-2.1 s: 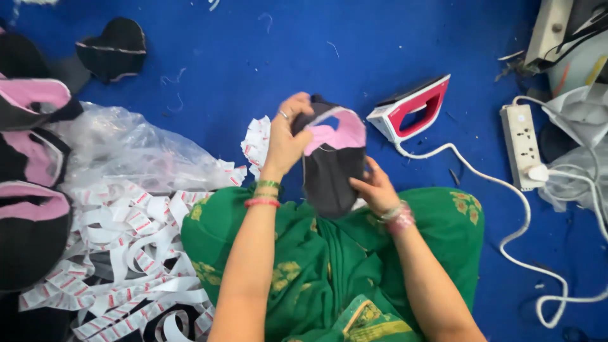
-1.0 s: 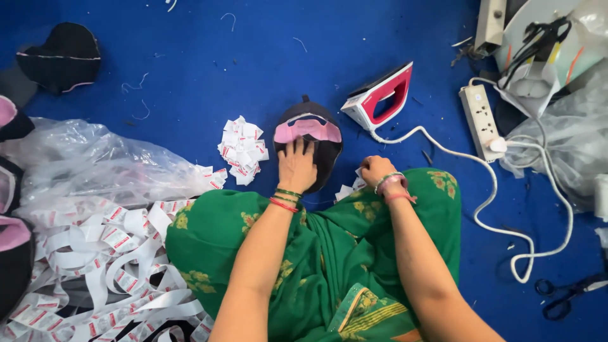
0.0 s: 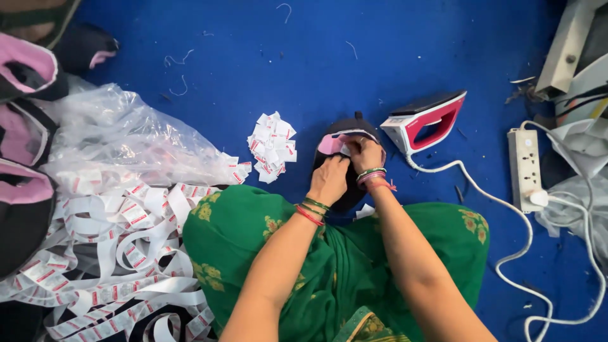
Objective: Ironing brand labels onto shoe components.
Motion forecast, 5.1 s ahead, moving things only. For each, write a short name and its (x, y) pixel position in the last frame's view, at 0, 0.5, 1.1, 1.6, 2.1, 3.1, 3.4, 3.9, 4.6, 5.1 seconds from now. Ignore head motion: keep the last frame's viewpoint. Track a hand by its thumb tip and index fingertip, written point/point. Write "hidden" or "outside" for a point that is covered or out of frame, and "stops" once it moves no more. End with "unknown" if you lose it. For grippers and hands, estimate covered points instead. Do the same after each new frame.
left hand: (342, 174)/(347, 161) (339, 178)/(343, 149) (342, 183)/(346, 151) (342, 179)/(337, 148) (344, 179)/(341, 148) (338, 183)/(343, 149) (335, 184)/(338, 147) (335, 182)/(335, 146) stops
right hand: (348, 143)/(345, 138) (357, 151)/(355, 144) (367, 184)/(369, 183) (368, 169)/(370, 160) (354, 166)/(349, 147) (357, 172)/(352, 152) (377, 173)/(379, 162) (354, 173)/(348, 150) stops

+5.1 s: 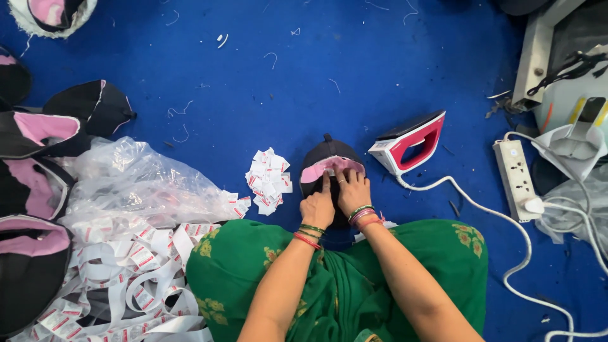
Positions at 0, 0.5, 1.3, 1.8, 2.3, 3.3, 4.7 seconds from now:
black shoe upper with pink lining: (333, 179) (332, 179) (331, 180) (333, 173) (345, 183) (348, 177) (351, 180)
red and white electric iron: (409, 144) (409, 144) (409, 144) (410, 138) (422, 197) (396, 194) (380, 205)
small white brand label: (330, 171) (328, 172) (328, 169) (331, 163) (341, 178) hidden hidden
left hand: (327, 204)/(323, 170) (326, 201)/(323, 167) (325, 200)/(324, 167) (327, 194)/(327, 163) (338, 203)/(337, 174) (342, 197)/(342, 168) (329, 187)/(329, 170)
right hand: (342, 188)/(334, 168) (341, 188)/(333, 167) (422, 143)/(419, 141) (417, 144)/(424, 144) (410, 171)/(422, 170) (360, 188)/(374, 181) (360, 197)/(373, 183)

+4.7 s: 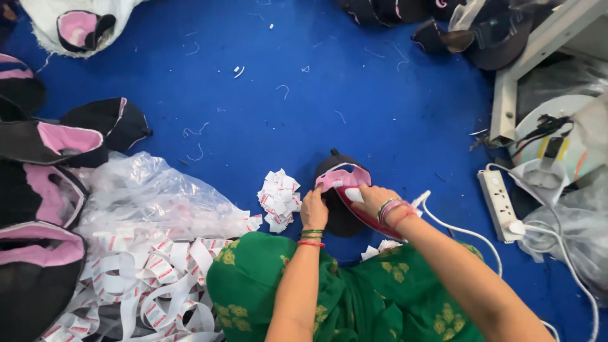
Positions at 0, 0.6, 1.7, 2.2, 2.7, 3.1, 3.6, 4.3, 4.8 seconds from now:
red and white electric iron: (372, 209) (368, 203) (367, 198) (365, 205) (361, 201) (375, 201) (363, 204) (367, 206) (356, 208)
right hand: (354, 203)/(364, 191) (344, 189)/(353, 182) (351, 186)/(365, 180) (347, 193)/(365, 188) (346, 194)/(359, 186) (359, 189)/(374, 183) (348, 188)/(364, 182) (352, 195)/(369, 189) (341, 195)/(355, 187)

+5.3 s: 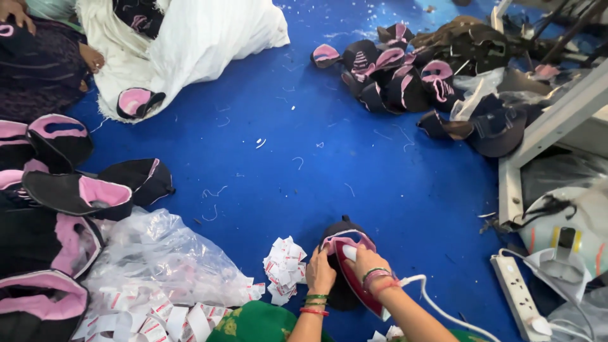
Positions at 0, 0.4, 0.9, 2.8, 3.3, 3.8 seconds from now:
black shoe upper with pink lining: (346, 261) (345, 258) (342, 261) (138, 132) hidden (144, 72)
red and white electric iron: (363, 276) (373, 285) (360, 269) hidden hidden (440, 251)
small white brand label: (344, 246) (344, 246) hidden (119, 148) hidden hidden
left hand: (326, 264)/(327, 244) (324, 264)/(326, 243) (324, 266)/(325, 249) (138, 199)/(86, 194) unknown
right hand: (346, 260)/(360, 253) (354, 270)/(363, 263) (343, 248)/(358, 245) unknown

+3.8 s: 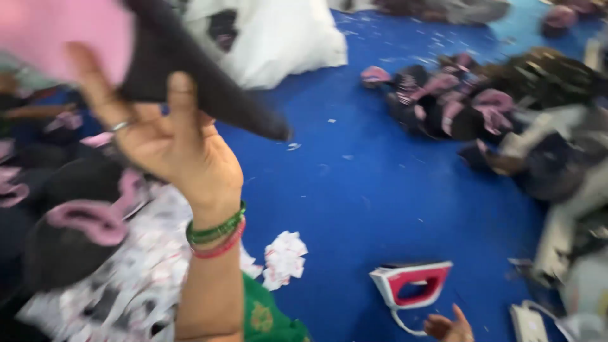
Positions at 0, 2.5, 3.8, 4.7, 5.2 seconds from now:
black shoe upper with pink lining: (123, 52) (446, 218) stops
black shoe upper with pink lining: (78, 228) (239, 201) (354, 290) (355, 291) (359, 297)
left hand: (212, 90)/(127, 55) (232, 206)/(220, 194) (338, 290)/(345, 289) (312, 253)/(314, 253) (328, 260)/(332, 258)
right hand: (471, 308)/(462, 298) (366, 306)/(350, 291) (352, 298)/(350, 277) (351, 301)/(352, 277) (357, 309)/(353, 285)

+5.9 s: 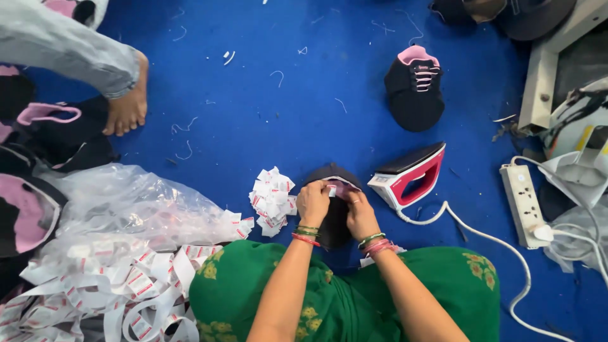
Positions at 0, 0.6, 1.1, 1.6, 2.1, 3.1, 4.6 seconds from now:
red and white electric iron: (409, 178) (409, 178) (409, 178) (409, 178) (409, 178) (409, 178) (370, 214)
left hand: (328, 187)/(327, 184) (327, 186)/(326, 182) (320, 190)/(322, 184) (318, 208)/(323, 189) (320, 209)/(325, 187) (317, 211)/(322, 187) (329, 203)/(332, 191)
right hand: (350, 210)/(343, 193) (350, 206)/(345, 188) (344, 212)/(332, 187) (343, 210)/(330, 185) (344, 209)/(335, 185) (409, 185)/(407, 178) (340, 210)/(345, 187)

